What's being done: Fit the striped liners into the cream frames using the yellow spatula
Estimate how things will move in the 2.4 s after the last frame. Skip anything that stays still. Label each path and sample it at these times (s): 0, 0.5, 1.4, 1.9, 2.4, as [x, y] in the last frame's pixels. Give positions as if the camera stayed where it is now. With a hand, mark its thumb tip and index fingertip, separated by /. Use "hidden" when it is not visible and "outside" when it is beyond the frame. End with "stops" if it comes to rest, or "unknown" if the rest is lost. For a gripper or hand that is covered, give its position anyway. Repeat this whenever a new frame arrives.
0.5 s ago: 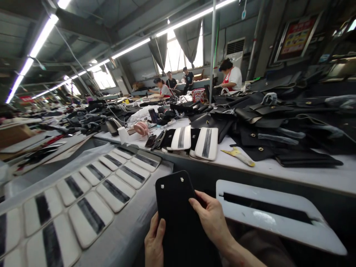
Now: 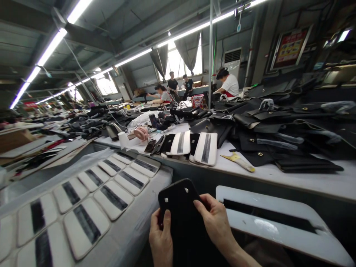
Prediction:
black leather panel with metal studs: [185, 224] [186, 218] [180, 224] [169, 249] [177, 247]
left hand: [168, 210]/[166, 209] [167, 205]/[165, 200] [190, 204]/[192, 196] [125, 233]/[126, 230] unknown
right hand: [194, 199]/[194, 205] [197, 189]/[198, 192] [189, 198]/[190, 207] [217, 251]/[207, 240] [192, 219]/[191, 211]

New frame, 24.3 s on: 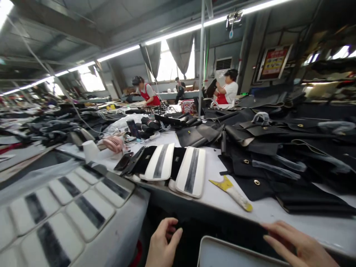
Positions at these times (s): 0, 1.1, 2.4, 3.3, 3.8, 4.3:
white slotted template plate: [236, 257] hidden outside outside outside hidden
cream rectangular frame: [236, 254] hidden outside outside outside outside
cream striped liner with black divider: [160, 162] [139, 144] [332, 221] outside outside outside
left hand: [181, 227]/[178, 225] [124, 150]/[128, 147] [190, 248]/[194, 239] [199, 251]/[212, 259] [199, 251]/[208, 251] [198, 254]/[207, 252]
right hand: [254, 233]/[251, 226] [168, 183]/[171, 179] outside outside outside outside/[252, 258]

